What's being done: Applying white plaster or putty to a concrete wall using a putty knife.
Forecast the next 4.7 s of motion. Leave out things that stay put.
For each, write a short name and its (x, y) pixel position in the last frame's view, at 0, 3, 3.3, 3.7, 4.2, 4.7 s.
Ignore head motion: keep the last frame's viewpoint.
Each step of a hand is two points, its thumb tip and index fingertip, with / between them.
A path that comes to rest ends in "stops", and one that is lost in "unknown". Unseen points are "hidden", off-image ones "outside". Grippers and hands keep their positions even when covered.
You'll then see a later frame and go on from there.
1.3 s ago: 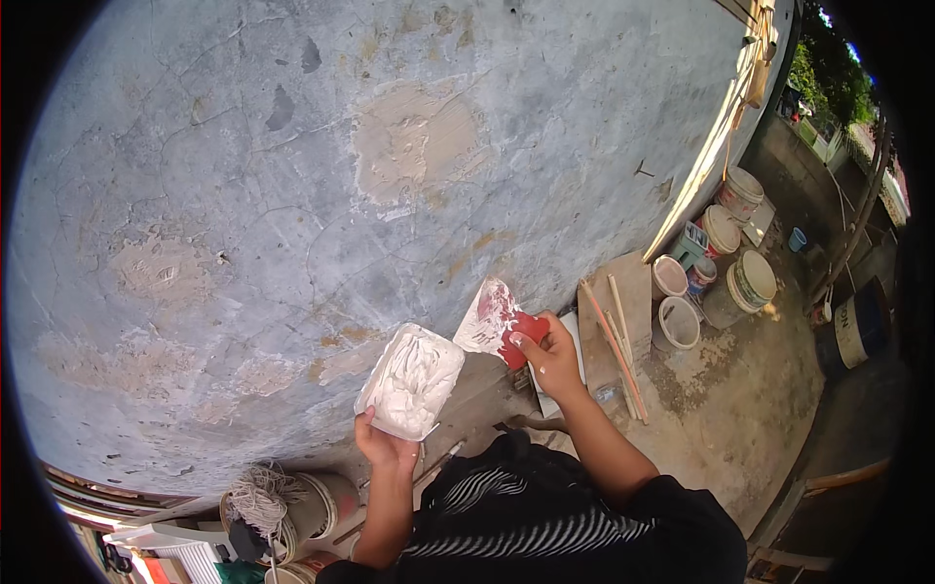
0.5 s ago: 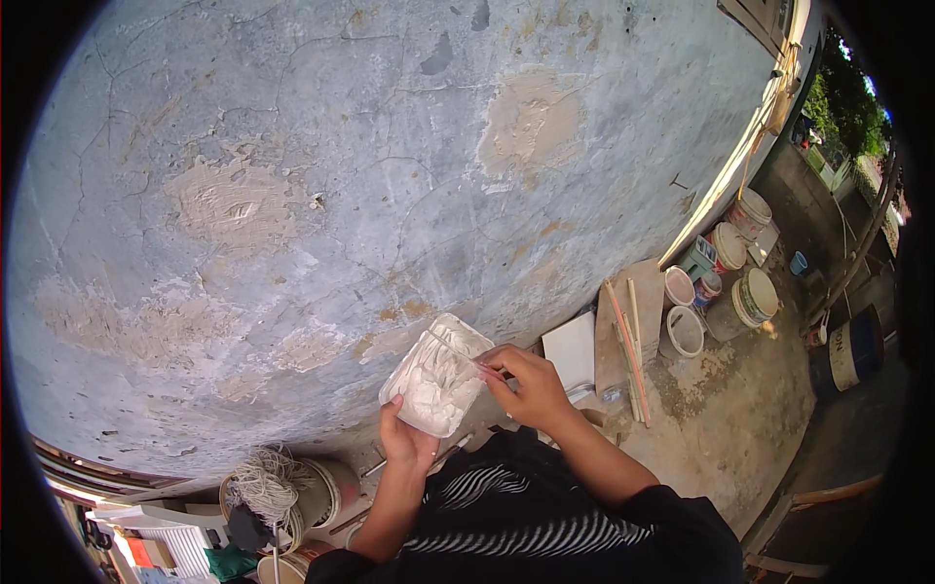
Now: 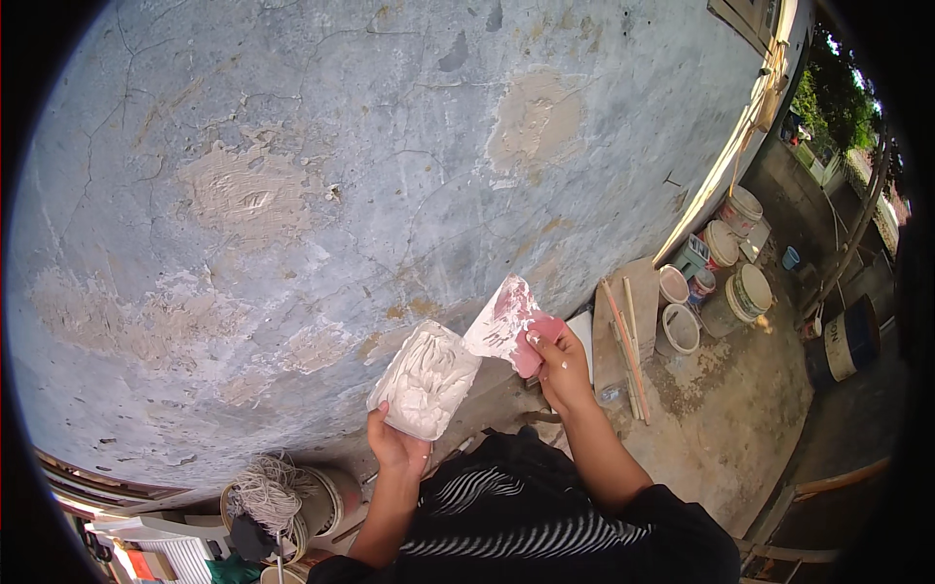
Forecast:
red putty knife: (511, 327) (543, 265) (545, 256) (569, 263) (548, 262) (563, 254)
right hand: (527, 337)/(527, 325) (554, 267)/(548, 265) (561, 258)/(553, 253) (580, 267)/(576, 262) (562, 267)/(562, 261) (581, 264)/(575, 256)

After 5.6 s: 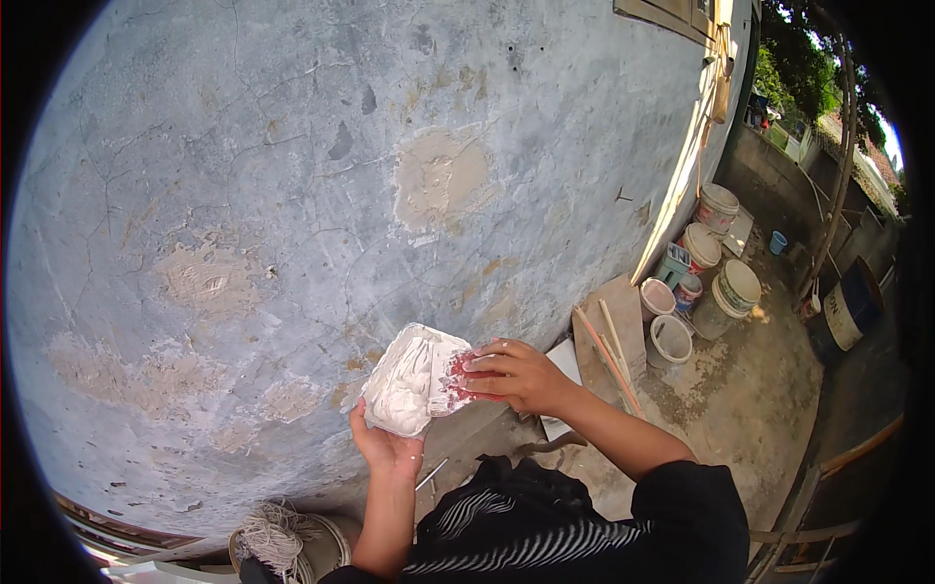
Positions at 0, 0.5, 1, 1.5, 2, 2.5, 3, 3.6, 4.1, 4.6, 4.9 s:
rectangular plastic tub of white putty: (413, 380) (419, 361) (466, 367) (458, 379) (444, 382) hidden hidden (443, 382) hidden hidden hidden
red putty knife: (456, 375) (500, 375) (562, 302) (553, 295) (528, 259) (526, 258) (521, 238) (541, 269) (530, 259) (551, 262) (530, 275)
left hand: (363, 399)/(394, 373) (372, 387)/(396, 356) (425, 398)/(436, 364) (422, 407)/(430, 377) (408, 412)/(415, 381) unknown
right hand: (493, 387)/(468, 384) (537, 381)/(515, 381) (581, 320)/(574, 307) (569, 295)/(562, 291) (540, 250)/(531, 251) (535, 246)/(534, 249) (531, 223)/(533, 231) (553, 273)/(551, 269) (541, 257)/(538, 252) (565, 269)/(561, 261) (539, 281)/(538, 274)

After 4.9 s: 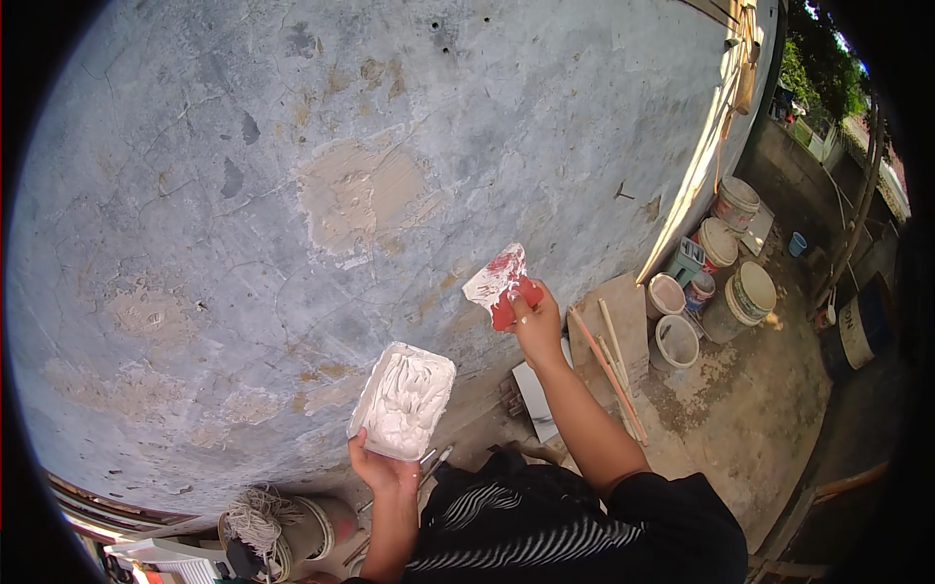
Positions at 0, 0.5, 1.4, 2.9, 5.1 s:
red putty knife: (503, 286) (504, 281) (479, 271) (512, 152) (550, 181)
right hand: (512, 294)/(513, 285) (519, 286)/(516, 278) (496, 270)/(490, 263) (524, 130)/(527, 133) (565, 188)/(569, 192)

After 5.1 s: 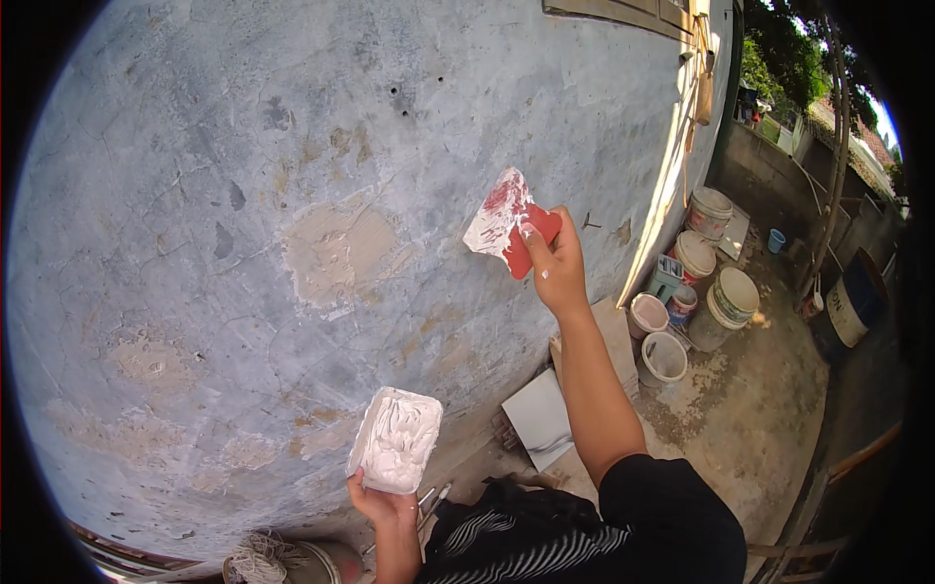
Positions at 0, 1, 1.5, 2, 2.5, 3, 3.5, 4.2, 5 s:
rectangular plastic tub of white putty: hidden (391, 435) (375, 425) (364, 420) (363, 407) (367, 414) (374, 420) (392, 428) (398, 437)
red putty knife: (510, 223) (441, 365) (413, 370) (405, 388) (424, 400) (466, 320) (445, 372) (466, 309) (410, 379)
right hand: (524, 228)/(529, 231) (472, 367)/(474, 357) (457, 395)/(430, 399) (452, 413)/(423, 420) (477, 408)/(449, 424) (501, 319)/(488, 310) (461, 355)/(452, 352) (491, 306)/(485, 301) (454, 394)/(446, 396)

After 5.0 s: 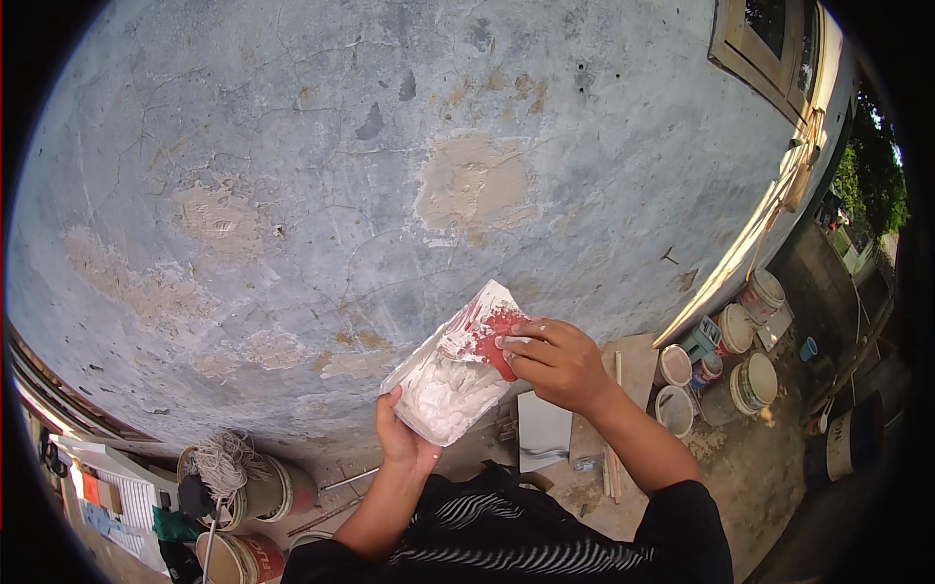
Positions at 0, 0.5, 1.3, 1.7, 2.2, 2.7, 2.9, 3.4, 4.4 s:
rectangular plastic tub of white putty: (446, 384) (438, 366) hidden hidden hidden (446, 383) (443, 385) (445, 387) (451, 389)
red putty knife: (489, 330) (519, 351) (524, 315) (537, 317) (533, 355) (521, 311) (519, 323) (528, 349) (504, 311)
right hand: (524, 359)/(519, 358) (556, 369)/(559, 362) (555, 308)/(550, 297) (570, 314)/(563, 306) (571, 344)/(559, 338) (549, 297)/(548, 290) (544, 304)/(543, 300) (550, 324)/(551, 321) (534, 302)/(531, 292)

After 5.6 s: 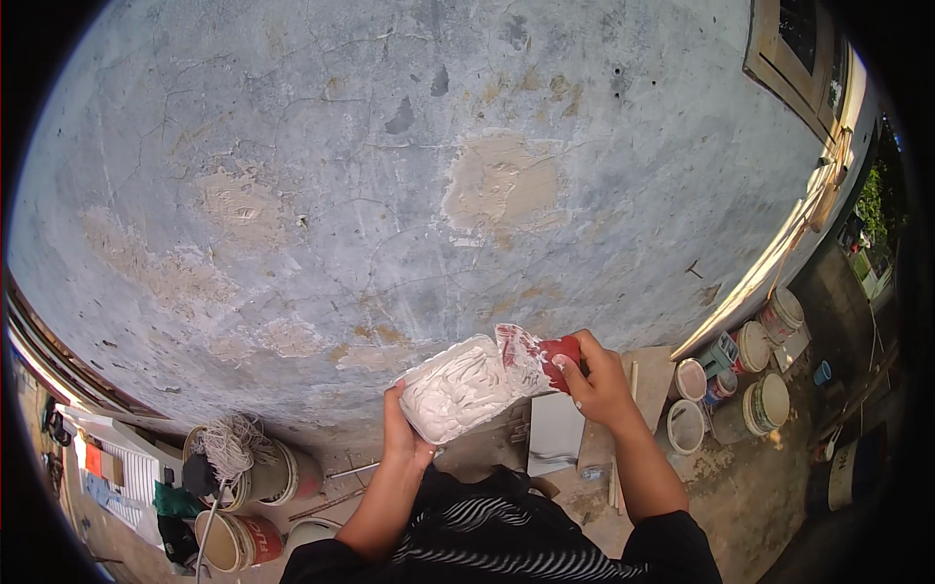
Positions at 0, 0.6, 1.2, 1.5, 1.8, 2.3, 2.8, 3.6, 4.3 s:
rectangular plastic tub of white putty: hidden hidden (370, 376) (352, 372) (342, 371) (333, 389) (290, 385) (268, 375) (268, 374)
red putty knife: (533, 359) (515, 366) (402, 414) (381, 421) (407, 383) (357, 221) (328, 239) (295, 240) (318, 236)
right hand: (558, 360)/(566, 354) (533, 367)/(538, 367) (449, 421)/(414, 413) (431, 431)/(395, 421) (445, 407)/(422, 390) (369, 270)/(383, 254) (345, 280)/(337, 267) (323, 287)/(304, 273) (341, 278)/(336, 268)

